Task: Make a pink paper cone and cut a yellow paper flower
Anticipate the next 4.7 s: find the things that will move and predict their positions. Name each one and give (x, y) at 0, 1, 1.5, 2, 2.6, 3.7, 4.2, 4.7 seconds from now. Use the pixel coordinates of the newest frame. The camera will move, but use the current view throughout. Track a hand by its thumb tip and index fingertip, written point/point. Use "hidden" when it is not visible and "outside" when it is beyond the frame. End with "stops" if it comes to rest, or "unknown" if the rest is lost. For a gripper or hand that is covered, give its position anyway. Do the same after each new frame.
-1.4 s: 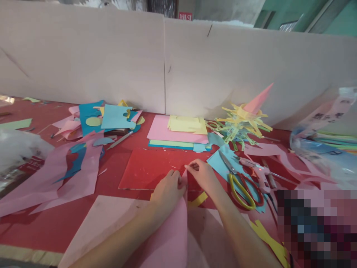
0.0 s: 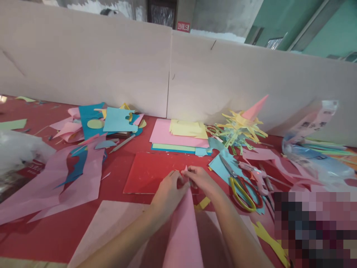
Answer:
pink paper cone: (184, 227) (169, 203) (166, 202) (170, 142) (176, 131) (167, 132) stops
pink hot glue gun: (258, 177) (258, 177) (258, 177) (258, 177) (258, 177) (258, 177) (247, 165) (236, 153)
left hand: (186, 181)/(183, 186) (195, 163)/(199, 179) (193, 159)/(199, 179) (198, 165)/(197, 157) (194, 149)/(194, 147) (181, 147)/(181, 147) stops
right hand: (183, 171)/(187, 177) (200, 156)/(198, 163) (201, 158)/(201, 164) (215, 155)/(215, 157) (204, 160)/(204, 160) (239, 161)/(237, 162) unknown

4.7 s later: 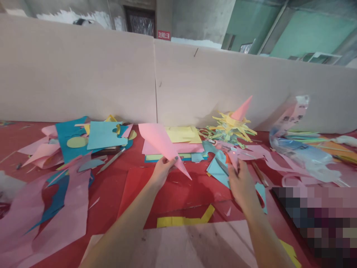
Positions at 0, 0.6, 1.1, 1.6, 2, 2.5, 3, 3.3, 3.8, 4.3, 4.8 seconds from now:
pink paper cone: (161, 144) (162, 143) (185, 151) (182, 149) (181, 148) (183, 145) (187, 143) (213, 141) (217, 140) stops
pink hot glue gun: (233, 156) (209, 158) (211, 162) (205, 162) (203, 165) (203, 165) (211, 163) (216, 161) stops
left hand: (177, 157)/(178, 156) (177, 157)/(177, 157) (194, 172)/(194, 170) (194, 168)/(194, 166) (195, 168)/(194, 164) (195, 170)/(194, 167) (196, 165)/(195, 162) (198, 166)/(199, 177) (202, 170)/(198, 180) (203, 170)/(197, 178) (204, 171)/(198, 179)
right hand: (230, 164)/(232, 158) (205, 169)/(214, 161) (200, 168)/(203, 170) (194, 172)/(198, 168) (192, 176)/(198, 173) (193, 175)/(197, 173) unknown

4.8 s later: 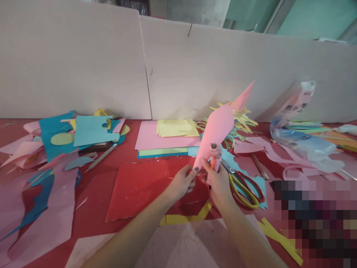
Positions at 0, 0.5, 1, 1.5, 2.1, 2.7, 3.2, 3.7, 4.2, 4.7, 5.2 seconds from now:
pink paper cone: (215, 133) (217, 134) (214, 132) (190, 126) (186, 125) (189, 125) (184, 124) (181, 124) (182, 124) (181, 125) (189, 126)
pink hot glue gun: (215, 154) (218, 154) (213, 156) (213, 150) (211, 154) (210, 155) (206, 156) (204, 156) (214, 154) (228, 155) (226, 157)
left hand: (200, 166)/(194, 175) (195, 166)/(196, 177) (199, 164)/(198, 171) (179, 153)/(184, 162) (177, 154)/(182, 162) (180, 156)/(180, 165) (177, 154)/(177, 165) (175, 154)/(177, 163) (176, 154)/(179, 163) (174, 153)/(179, 163) (180, 156)/(185, 163)
right hand: (202, 159)/(207, 162) (204, 158)/(208, 163) (200, 162)/(203, 163) (202, 160)/(209, 160) (203, 163)/(214, 163) (205, 166)/(214, 165) (205, 168)/(211, 165) (203, 167)/(210, 164) (205, 161)/(217, 163) (224, 160)/(230, 157) (220, 153)/(220, 154)

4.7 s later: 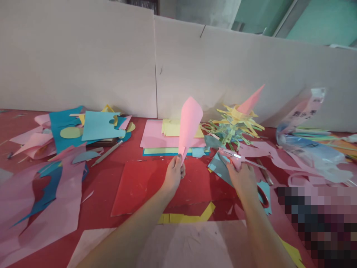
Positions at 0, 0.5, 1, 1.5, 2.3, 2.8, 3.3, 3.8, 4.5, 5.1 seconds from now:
pink paper cone: (189, 126) (197, 127) (234, 143) (235, 142) (235, 143) (232, 145) (232, 145) (211, 149) stops
pink hot glue gun: (233, 158) (233, 160) (238, 165) stops
left hand: (181, 153)/(184, 163) (186, 156)/(191, 164) (207, 172)/(204, 183) (205, 170)/(204, 173) (202, 170)/(203, 167) (201, 172)/(204, 168) (200, 170)/(204, 166) (183, 168)/(186, 165) (186, 171)/(186, 166) (186, 172)/(186, 167)
right hand: (229, 162)/(236, 161) (227, 156)/(226, 156) (222, 159)/(216, 163) (223, 159)/(220, 165) (220, 159)/(218, 165) (220, 159)/(216, 164) (219, 159)/(214, 163) (201, 157)/(198, 158) (200, 161)/(199, 165) (200, 160)/(199, 166)

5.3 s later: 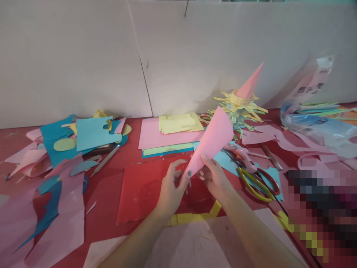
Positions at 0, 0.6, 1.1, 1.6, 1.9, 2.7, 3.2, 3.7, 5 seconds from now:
pink paper cone: (213, 139) (209, 139) (209, 139) (208, 140) (205, 142) (207, 142) (219, 142) (228, 142) (208, 141)
left hand: (188, 172)/(185, 164) (187, 176)/(182, 166) (184, 167)/(185, 164) (187, 167)/(189, 168) (190, 170)/(193, 169) (195, 176)/(197, 167) (191, 171)/(191, 165) (184, 167)/(186, 172) (187, 168)/(193, 174)
right hand: (201, 156)/(201, 162) (195, 159)/(196, 157) (192, 162)/(195, 158) (199, 158)/(190, 160) (201, 156)/(189, 163) (202, 155)/(192, 163) (208, 152)/(203, 157) (210, 151)/(208, 159) (205, 154)/(199, 157)

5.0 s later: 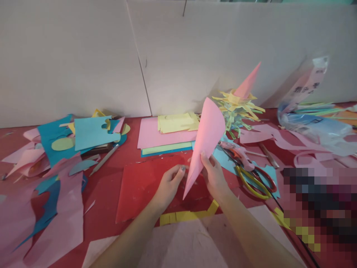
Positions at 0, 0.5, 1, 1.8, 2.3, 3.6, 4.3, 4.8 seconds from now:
pink paper cone: (206, 140) (212, 134) (207, 138) (207, 139) (209, 138) (207, 138) (208, 136) (209, 132)
left hand: (185, 166)/(191, 173) (188, 168)/(188, 167) (183, 166)/(182, 177) (183, 166)/(185, 173) (180, 164)/(182, 170) (176, 162)/(180, 171) (192, 172)/(191, 182) (193, 174)/(194, 175)

